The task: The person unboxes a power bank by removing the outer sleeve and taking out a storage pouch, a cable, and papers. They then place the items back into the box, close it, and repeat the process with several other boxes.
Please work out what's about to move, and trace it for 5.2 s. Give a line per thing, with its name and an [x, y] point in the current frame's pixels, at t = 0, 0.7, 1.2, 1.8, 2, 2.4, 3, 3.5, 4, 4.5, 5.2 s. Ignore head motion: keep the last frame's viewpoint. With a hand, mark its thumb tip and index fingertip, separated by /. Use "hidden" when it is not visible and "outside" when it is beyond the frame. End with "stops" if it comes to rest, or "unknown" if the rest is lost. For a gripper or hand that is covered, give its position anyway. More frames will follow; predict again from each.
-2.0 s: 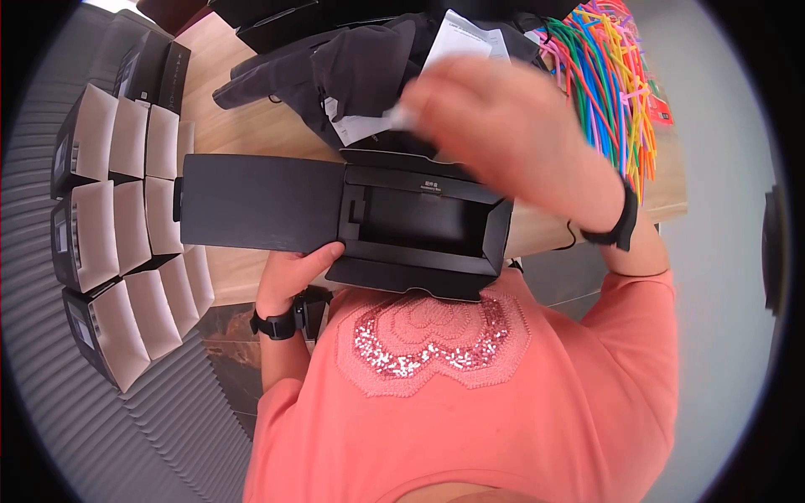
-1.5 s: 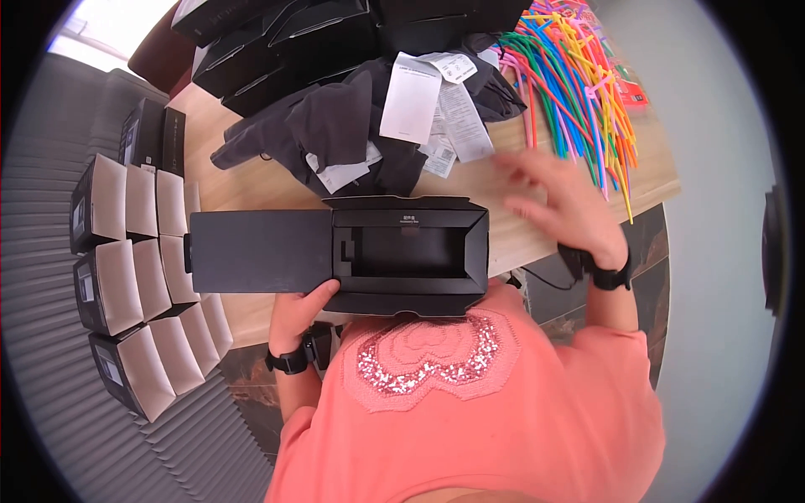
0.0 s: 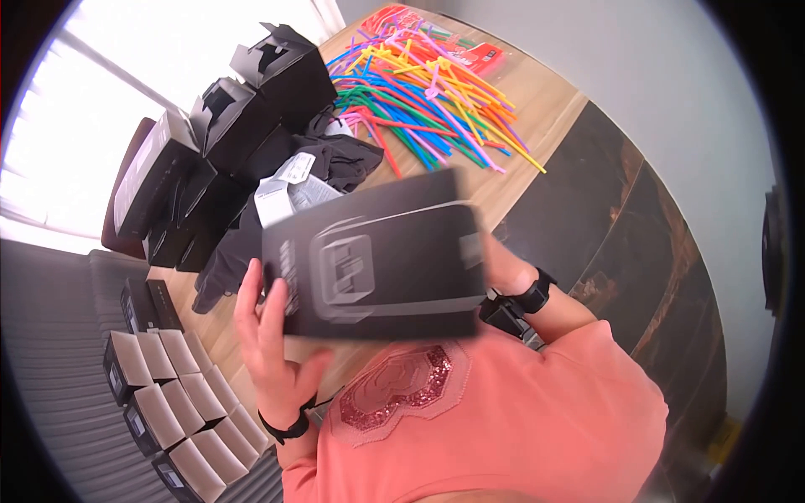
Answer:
black inner box with robot face: [375, 262] [547, 84] [526, 95] stops
black printed power bank sleeve: [148, 304] [148, 304] [148, 304] [139, 309] [151, 307] [158, 309] [158, 289] [153, 276] [121, 293] [288, 375] [300, 357]
left hand: [314, 326]/[272, 276] [265, 337]/[218, 303] [179, 331]/[163, 318] [144, 270]/[126, 289] [144, 285]/[130, 298] [162, 274]/[149, 293] [161, 271]/[149, 281] [159, 271]/[135, 281] [105, 267]/[68, 284] [281, 376]/[238, 370] [266, 375]/[277, 390]
right hand: [430, 239]/[408, 216] [572, 106]/[574, 108] [430, 220]/[426, 223] [414, 259]/[403, 254] [416, 262]/[403, 254] [414, 262]/[403, 254] [417, 262]/[405, 253] [413, 263]/[404, 255] [410, 265]/[400, 258] [364, 360]/[342, 345] [363, 365]/[302, 312]

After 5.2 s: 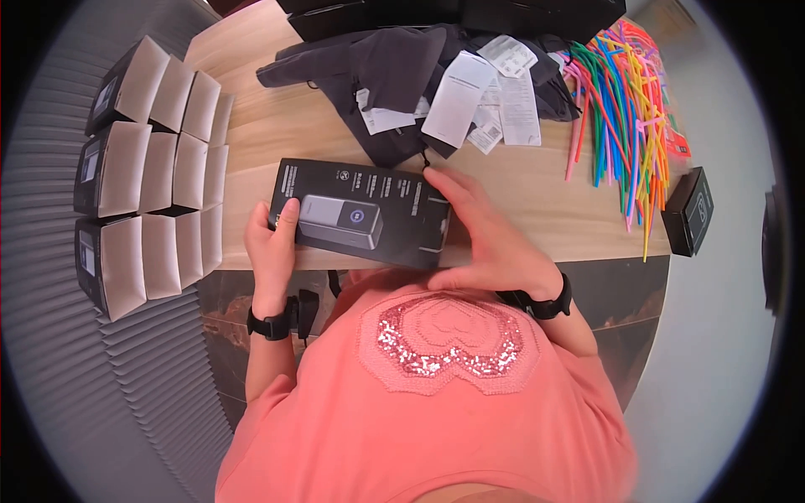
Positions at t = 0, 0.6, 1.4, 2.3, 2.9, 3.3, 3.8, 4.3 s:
black inner box with robot face: [434, 224] [535, 199] [588, 176] [588, 176] [544, 206] [543, 210] [531, 209] [526, 207]
black printed power bank sleeve: [352, 211] [326, 206] [496, 194] [706, 210] stops
left hand: [290, 200]/[285, 222] [262, 194]/[261, 218] [345, 194]/[341, 156] [411, 182]/[418, 156] [479, 242]/[485, 152] [470, 237]/[478, 155] [456, 232]/[468, 169] [444, 196]/[450, 169]
right hand: [434, 279]/[428, 176] [577, 268]/[600, 188] [554, 264]/[569, 185] [664, 239]/[665, 225] [578, 258]/[589, 221] [582, 260]/[589, 229] [579, 264]/[583, 230] [575, 266]/[597, 208]

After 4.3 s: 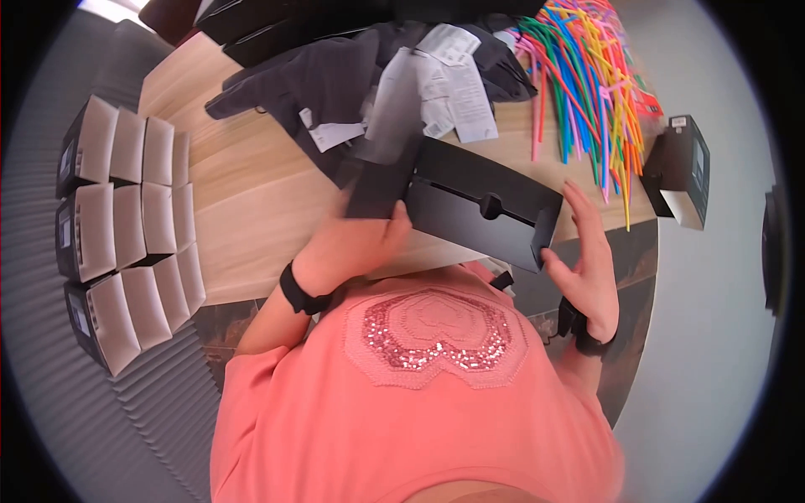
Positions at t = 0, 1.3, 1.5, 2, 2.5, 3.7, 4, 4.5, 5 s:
black inner box with robot face: [482, 207] [478, 208] [467, 219] [463, 223] [459, 222] [459, 220] [461, 218] [465, 212] [471, 210]
dark gray drawstring pouch: hidden [484, 193] [552, 113] [411, 62] stops
small white folded leaflet: hidden hidden [463, 215] [463, 215] [424, 198] [386, 34] stops
long white folded instruction sheet: hidden hidden hidden hidden hidden hidden hidden [364, 55] [443, 88]
left hand: [401, 205]/[402, 176] [385, 215]/[389, 213] [372, 223]/[376, 220] [370, 226]/[373, 225] [367, 220]/[369, 220] [367, 224]/[372, 227] [368, 223]/[372, 227] [365, 225]/[368, 227] [373, 233]/[379, 203]
right hand: [550, 253]/[566, 189] [524, 168]/[518, 155] [598, 64]/[575, 49] [501, 194]/[485, 177] [467, 229]/[448, 219] [471, 226]/[462, 221] [473, 224]/[453, 219] [432, 66]/[394, 3] [555, 176]/[552, 137]

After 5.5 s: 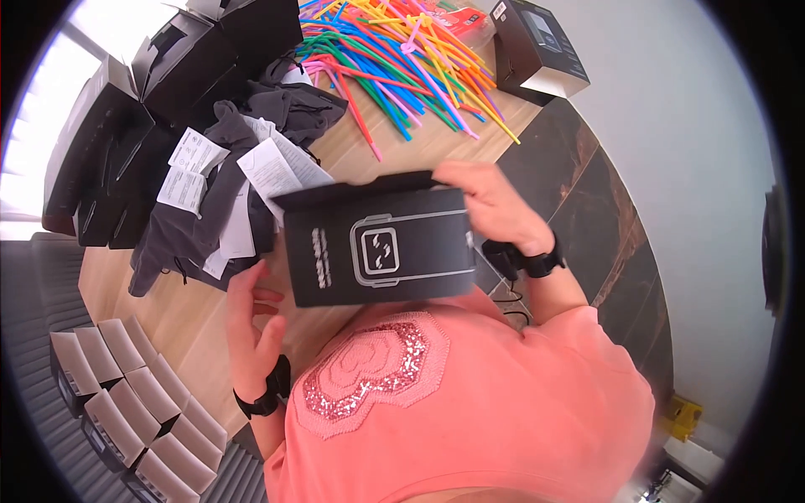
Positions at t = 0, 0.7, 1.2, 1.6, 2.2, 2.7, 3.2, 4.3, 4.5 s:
black inner box with robot face: [380, 244] [610, 66] [643, 90] [562, 39] [544, 43] stops
black printed power bank sleeve: [538, 48] [538, 48] [543, 44] [466, 20] [430, 39] outside [370, 37] outside outside
left hand: [291, 314]/[264, 267] [501, 182]/[506, 99] [516, 56]/[521, 40] [415, 23]/[419, 11] [376, 75]/[379, 26] [350, 50]/[356, 11] [341, 158]/[331, 116] [250, 304]/[243, 260] [245, 307]/[236, 263]
right hand: [446, 196]/[427, 183] [655, 120]/[643, 112] [670, 142]/[657, 135] [594, 72]/[578, 78] [500, 93]/[477, 70] [423, 24]/[408, 6] [432, 64]/[436, 29] [479, 7]/outside outside

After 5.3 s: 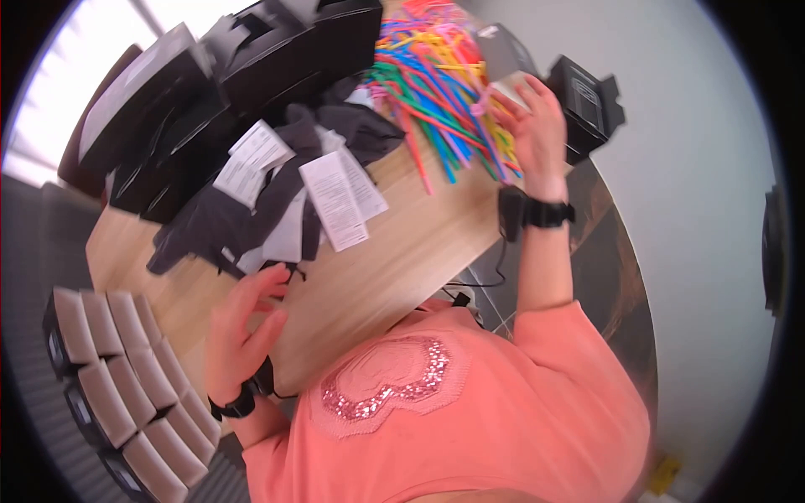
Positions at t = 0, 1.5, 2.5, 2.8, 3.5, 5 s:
stack of empty black sleeves: [163, 450] [163, 450] [142, 438] [143, 436] [146, 443] [130, 425]
stack of empty black sleeves: [122, 391] [122, 391] [122, 391] [122, 391] [122, 391] [90, 355]
stack of empty black sleeves: [96, 327] [96, 327] [96, 327] [96, 327] [81, 288] [66, 278]
left hand: [280, 315]/[277, 268] [183, 290]/[169, 276] [167, 443]/[161, 431] [169, 440]/[163, 428] [178, 441]/[173, 428] [162, 438]/[153, 421]
right hand: [526, 88]/[525, 76] [402, 253]/[388, 255] [383, 251]/[372, 250] [375, 278]/[359, 265] [141, 276]/[137, 268] [128, 267]/[128, 265]

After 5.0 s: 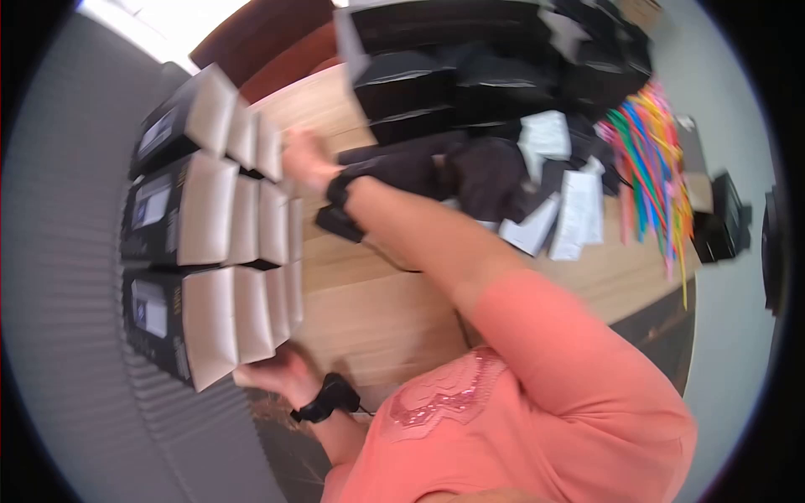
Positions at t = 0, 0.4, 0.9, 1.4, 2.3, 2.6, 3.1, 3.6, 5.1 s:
black inner box with robot face: [727, 216] [727, 216] [727, 216] [728, 214] [607, 265] [453, 322] [450, 318] [451, 317] [470, 302]
stack of empty black sleeves: [208, 321] [217, 302] stops
stack of empty black sleeves: [201, 214] [241, 220] stops
stack of empty black sleeves: [204, 123] [216, 119] [259, 129] stops
left hand: [229, 349]/[228, 326] [252, 374]/[258, 347] [460, 344]/[465, 321] [545, 298]/[546, 289] [373, 315]/[417, 297] [367, 337]/[363, 316] [407, 328]/[373, 296] [436, 368]/[375, 297] [376, 290]/[375, 265]
right hand: [292, 153]/[291, 152] [278, 133]/[275, 115] [715, 201]/[735, 178] [712, 221]/[738, 246] [680, 355]/[697, 270] [531, 362]/[516, 316] [526, 305]/[510, 282] [533, 305]/[509, 279] [539, 352]/[523, 354]

